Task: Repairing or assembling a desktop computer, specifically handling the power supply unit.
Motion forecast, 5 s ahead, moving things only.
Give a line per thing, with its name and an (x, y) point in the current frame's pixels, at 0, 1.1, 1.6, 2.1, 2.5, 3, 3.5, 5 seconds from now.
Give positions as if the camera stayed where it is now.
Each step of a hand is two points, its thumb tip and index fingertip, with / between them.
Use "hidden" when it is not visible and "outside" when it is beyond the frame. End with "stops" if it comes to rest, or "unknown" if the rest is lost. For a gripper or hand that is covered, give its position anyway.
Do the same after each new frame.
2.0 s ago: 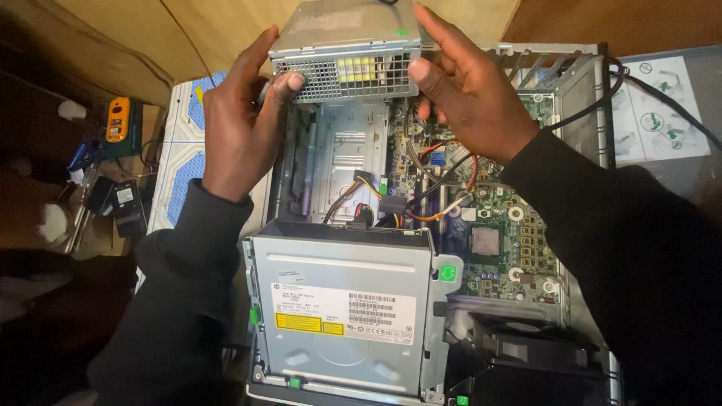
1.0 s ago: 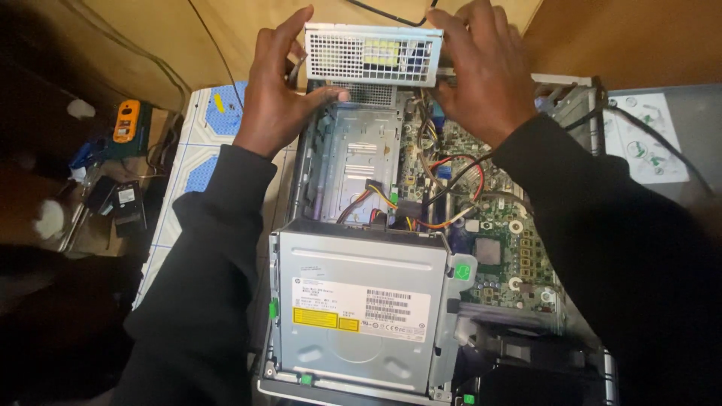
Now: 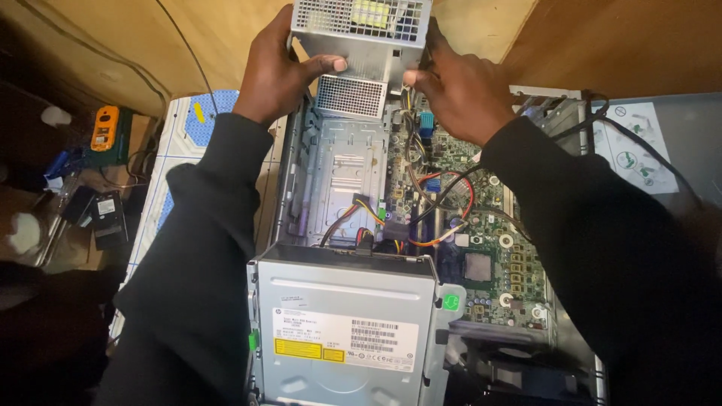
silver power supply unit: (361, 41) (364, 40) (360, 43) (355, 59) (376, 58) (351, 56) (413, 2) (416, 54)
left hand: (342, 65)/(326, 8) (346, 59)/(329, 17) (343, 79)/(317, 23) (319, 80)/(291, 20) (303, 81)/outside (264, 116)/outside (261, 115)/(262, 26) (320, 80)/(311, 55)
right hand: (408, 73)/(426, 13) (415, 68)/(436, 9) (406, 78)/(415, 18) (412, 86)/(413, 8) (402, 106)/(441, 8) (420, 64)/(415, 8) (463, 36)/outside outside

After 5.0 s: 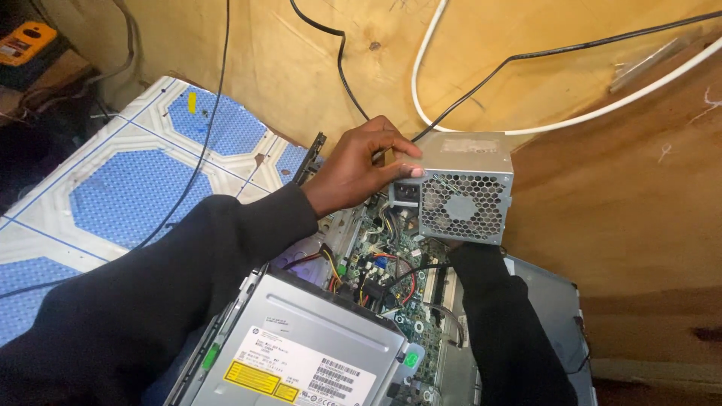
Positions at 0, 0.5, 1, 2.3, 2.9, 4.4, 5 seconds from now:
silver power supply unit: (456, 192) (454, 192) (456, 187) (455, 191) (465, 219) (428, 254) (466, 285)
left hand: (416, 176)/(418, 159) (414, 170)/(412, 161) (411, 155)/(412, 156) (415, 172)/(413, 159) (416, 239)/(457, 180) (420, 268)/(465, 191) (424, 276)/(462, 231)
right hand: (514, 182)/(467, 161) (498, 194)/(464, 179) (486, 191)/(460, 179) (516, 170)/(466, 148) (536, 210)/(483, 177) (428, 259)/(439, 215) (599, 276)/(587, 277)

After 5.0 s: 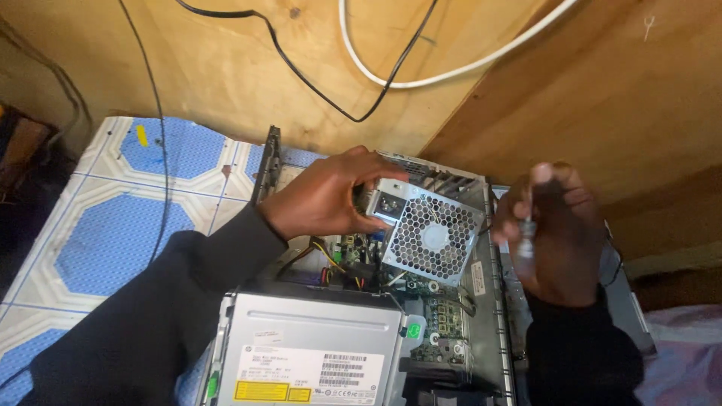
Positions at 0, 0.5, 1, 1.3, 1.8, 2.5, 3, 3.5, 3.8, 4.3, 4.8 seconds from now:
silver power supply unit: (429, 231) (426, 232) (422, 232) (419, 231) stops
clear-handled screwdriver: (526, 231) (473, 210) (521, 192) (485, 185) (469, 189) (422, 193) (419, 189) (428, 188) (422, 188) (418, 191) (425, 189)
left hand: (387, 236)/(408, 180) (388, 237)/(409, 179) (386, 236)/(406, 179) (383, 234)/(406, 178) (381, 234)/(402, 174) (379, 233)/(396, 175) (381, 231)/(393, 177) (381, 231)/(402, 174) stops
right hand: (547, 181)/(536, 186) (468, 226)/(461, 191) (491, 203)/(517, 184) (473, 191)/(477, 179) (456, 190)/(469, 175) (438, 212)/(457, 195) (471, 213)/(446, 189) (454, 203)/(487, 190) (477, 209)/(468, 191) (478, 232)/(461, 196) (454, 205)/(469, 190)

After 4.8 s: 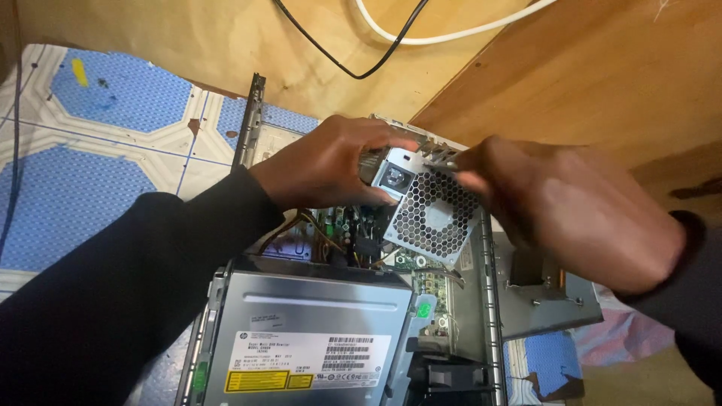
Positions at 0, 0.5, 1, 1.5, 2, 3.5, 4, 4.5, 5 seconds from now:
silver power supply unit: (430, 208) (430, 208) (431, 209) (448, 195) (458, 200) (443, 183) (444, 193) stops
clear-handled screwdriver: (447, 165) (444, 162) (449, 163) (461, 153) hidden (483, 112) (475, 124) (466, 128) (484, 120)
left hand: (393, 207)/(420, 147) (393, 206)/(420, 145) (395, 206)/(422, 145) (410, 200)/(431, 143) (413, 204)/(433, 144) (433, 124)/(445, 122) (430, 125)/(447, 129) (429, 128)/(445, 132) (443, 143)/(449, 141)
right hand: (481, 184)/(494, 169) (508, 214)/(478, 180) (471, 165)/(479, 153) (478, 161)/(509, 190) (480, 152)/(489, 145) (480, 97)/(488, 98) (484, 118)/(487, 113) (481, 126)/(485, 120) (490, 121)/(495, 110)

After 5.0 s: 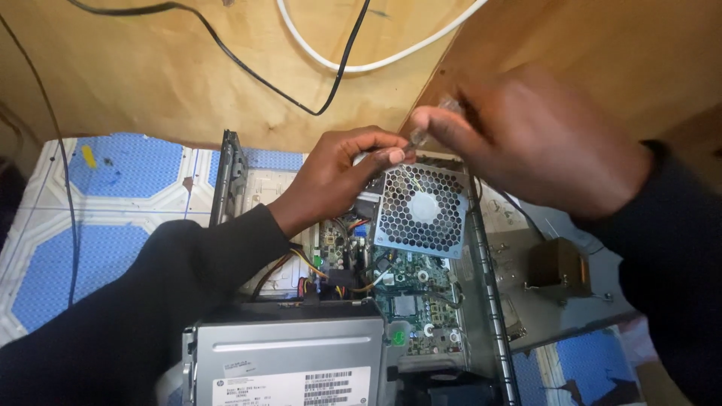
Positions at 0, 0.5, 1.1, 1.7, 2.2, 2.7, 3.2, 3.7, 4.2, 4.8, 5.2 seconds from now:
clear-handled screwdriver: (426, 129) (419, 140) (432, 142) (424, 141) (438, 139) (430, 147) (422, 154) (435, 146) (434, 143) (442, 141) (430, 150)
left hand: (401, 157)/(412, 151) (402, 157)/(411, 150) (403, 164)/(412, 155) (400, 163)/(410, 153) (392, 148)/(410, 144) (393, 150)/(410, 147) (400, 164)/(417, 152) (402, 165)/(413, 153) (404, 166)/(417, 152) (408, 170)/(412, 159) (410, 169)/(414, 156)
right hand: (429, 129)/(437, 116) (438, 139)/(489, 146) (433, 152)/(458, 133) (428, 129)/(468, 122) (433, 151)/(480, 146) (414, 162)/(453, 141) (451, 168)/(460, 148) (440, 166)/(457, 141) (452, 148)/(482, 132) (458, 163)/(449, 125) (441, 148)/(485, 134)

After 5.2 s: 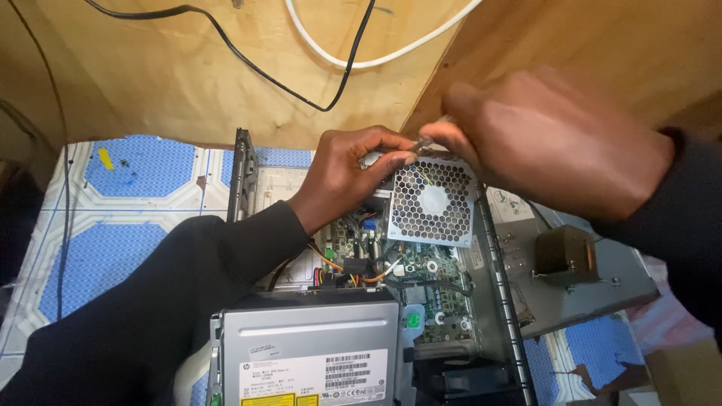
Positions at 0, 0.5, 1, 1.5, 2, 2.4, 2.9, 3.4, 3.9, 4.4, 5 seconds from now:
clear-handled screwdriver: (425, 141) (425, 139) (424, 146) (443, 117) (423, 136) (438, 127) (453, 152) hidden hidden hidden hidden
left hand: (408, 161)/(411, 148) (400, 158)/(413, 140) (406, 162)/(413, 145) (401, 158)/(410, 146) (396, 162)/(404, 150) (395, 165)/(404, 151) (401, 159)/(399, 155) (397, 152)/(397, 150) (379, 151)/(384, 129) (392, 176)/(402, 155) (399, 173)/(416, 159)
right hand: (436, 138)/(478, 123) (445, 146)/(428, 125) (435, 142)/(463, 126) (438, 148)/(442, 103) (465, 136)/(432, 121) (443, 131)/(415, 96) (437, 148)/(431, 142) (408, 168)/(411, 145) (416, 173)/(409, 162) (567, 228)/(566, 216) (507, 209)/(502, 210)

